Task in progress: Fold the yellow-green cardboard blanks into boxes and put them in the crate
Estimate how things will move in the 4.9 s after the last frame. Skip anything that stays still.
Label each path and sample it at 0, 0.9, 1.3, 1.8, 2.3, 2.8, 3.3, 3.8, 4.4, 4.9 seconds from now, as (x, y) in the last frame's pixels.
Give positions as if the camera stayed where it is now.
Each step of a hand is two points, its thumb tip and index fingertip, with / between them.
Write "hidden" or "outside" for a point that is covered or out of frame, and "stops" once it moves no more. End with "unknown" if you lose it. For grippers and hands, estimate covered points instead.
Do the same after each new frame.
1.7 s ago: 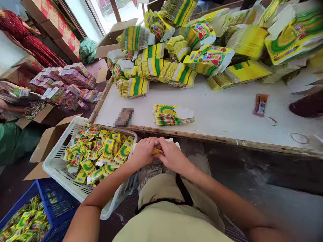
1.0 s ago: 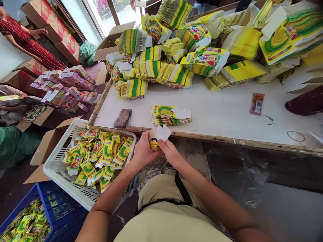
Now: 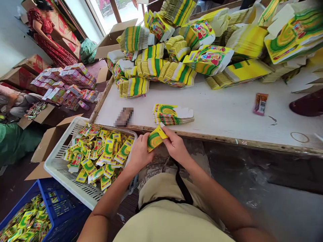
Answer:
yellow-green cardboard box: hidden hidden (165, 111) (147, 134) (146, 138) (148, 140) (154, 142) (160, 146) (159, 145) (155, 145)
left hand: (151, 150)/(151, 135) (147, 152)/(149, 138) (117, 150)/(102, 140) (146, 140)/(149, 130) (142, 139)/(149, 135) (147, 137)/(147, 139) (161, 159)/(154, 135) (162, 155)/(158, 136) (162, 153)/(156, 136) (156, 151)/(153, 138)
right hand: (160, 138)/(156, 127) (153, 148)/(153, 131) (172, 116)/(172, 111) (153, 142)/(157, 130) (149, 150)/(150, 139) (155, 141)/(151, 143) (154, 152)/(149, 153) (155, 141)/(151, 136) (157, 142)/(153, 132) (149, 161)/(150, 131)

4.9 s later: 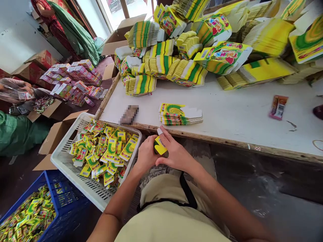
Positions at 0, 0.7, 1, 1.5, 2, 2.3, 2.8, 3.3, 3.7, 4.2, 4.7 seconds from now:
right hand: (154, 161)/(156, 131) (161, 147)/(156, 131) (162, 145)/(155, 133) (163, 143)/(156, 133) (164, 144)/(156, 133) (163, 151)/(157, 135) (164, 149)/(158, 137) (165, 149)/(160, 145) (164, 149)/(158, 142) (163, 150)/(156, 141) (164, 147)/(165, 127)

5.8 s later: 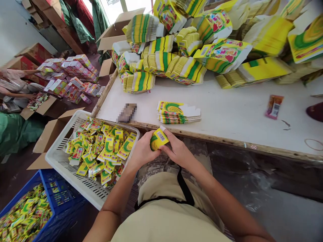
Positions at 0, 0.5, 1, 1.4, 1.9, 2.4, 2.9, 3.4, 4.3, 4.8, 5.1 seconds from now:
yellow-green cardboard box: (158, 139) (158, 139) (158, 139) (158, 139) (160, 138) (140, 137) (119, 135) (119, 135) hidden hidden hidden
yellow-green cardboard box: hidden hidden hidden hidden hidden hidden hidden (176, 115) (157, 129) (174, 126) (191, 122)
small stack of flat yellow-green blanks: (178, 113) (178, 113) (178, 113) (178, 113) (178, 113) (178, 113) (174, 113) (178, 117) (172, 122) stops
left hand: (158, 148)/(157, 132) (158, 148)/(157, 132) (157, 149)/(156, 132) (158, 149)/(157, 132) (159, 148)/(157, 132) (140, 145)/(137, 130) (163, 128)/(159, 110) (172, 125)/(174, 110) (150, 120)/(158, 122) (157, 126)/(160, 123) (132, 146)/(129, 139)
right hand: (160, 146)/(161, 127) (160, 147)/(160, 128) (160, 147)/(160, 128) (160, 148)/(160, 127) (162, 146)/(161, 129) (165, 130)/(163, 121) (178, 116)/(175, 113) (182, 122)/(179, 117) (163, 147)/(165, 134) (189, 133)/(188, 132) (197, 132)/(199, 129)

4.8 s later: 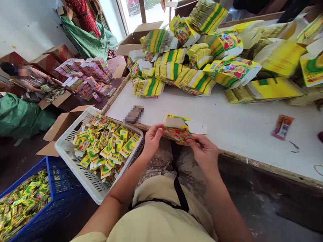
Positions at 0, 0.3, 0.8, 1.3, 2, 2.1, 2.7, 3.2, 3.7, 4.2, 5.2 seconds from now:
yellow-green cardboard box: (177, 130) (194, 129) (179, 129) (168, 140) (168, 156) (167, 156) (158, 152) (157, 151) hidden hidden hidden
yellow-green cardboard box: hidden hidden hidden hidden hidden hidden hidden hidden (176, 121) (177, 121) (156, 139)
left hand: (161, 128)/(164, 126) (134, 145)/(133, 139) (110, 135)/(104, 131) (112, 147)/(113, 143) (168, 167)/(167, 147) (167, 165)/(167, 150) (157, 159)/(156, 147) (159, 158)/(157, 147) (129, 142)/(122, 132) (149, 152)/(148, 143) (157, 142)/(156, 136)
right hand: (190, 139)/(189, 138) (199, 140)/(201, 138) (184, 139)/(188, 136) (174, 146)/(174, 143) (164, 150)/(162, 141) (162, 149)/(159, 142) (163, 156)/(157, 147) (158, 160)/(155, 155) (184, 127)/(185, 123) (185, 128)/(187, 124) (162, 150)/(164, 144)

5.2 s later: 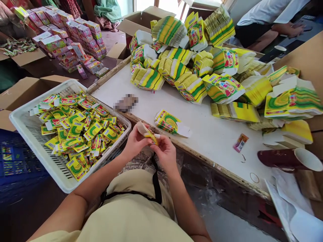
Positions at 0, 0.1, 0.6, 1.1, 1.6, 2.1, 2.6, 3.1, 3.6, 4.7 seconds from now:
yellow-green cardboard box: (148, 133) (149, 136) (150, 140) (157, 145) (146, 143) (149, 140) (147, 143) (104, 127) stops
yellow-green cardboard box: hidden hidden hidden hidden hidden hidden hidden (170, 117) (135, 135) (156, 142)
left hand: (150, 137)/(147, 130) (148, 135)/(148, 132) (149, 153)/(150, 137) (153, 154)/(157, 138) (148, 153)/(153, 143) (146, 148)/(149, 135) (144, 149)/(147, 136) (136, 138)/(135, 125) (135, 129)/(141, 130) (153, 152)/(156, 134)
right hand: (150, 144)/(152, 139) (156, 142)/(156, 141) (153, 146)/(159, 135) (165, 140)/(160, 131) (144, 150)/(147, 133) (150, 147)/(148, 135) (146, 151)/(147, 139) (173, 127)/(177, 121) (135, 157)/(143, 140) (162, 140)/(153, 130)

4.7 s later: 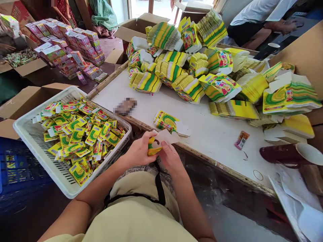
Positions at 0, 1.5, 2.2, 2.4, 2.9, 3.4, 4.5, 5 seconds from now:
yellow-green cardboard box: (157, 143) (153, 142) (151, 144) (151, 143) (113, 137) stops
yellow-green cardboard box: hidden hidden hidden hidden (169, 119) (139, 133) (149, 142) (156, 147)
left hand: (154, 154)/(156, 135) (151, 150)/(153, 136) (150, 151)/(152, 140) (148, 150)/(151, 138) (137, 143)/(135, 132) (140, 126)/(146, 128) (150, 154)/(151, 139) (152, 158)/(155, 145)
right hand: (163, 141)/(154, 131) (153, 150)/(160, 133) (155, 151)/(149, 148) (150, 150)/(148, 144) (173, 125)/(176, 122) (144, 150)/(149, 143) (156, 146)/(157, 139) (151, 142)/(150, 134)

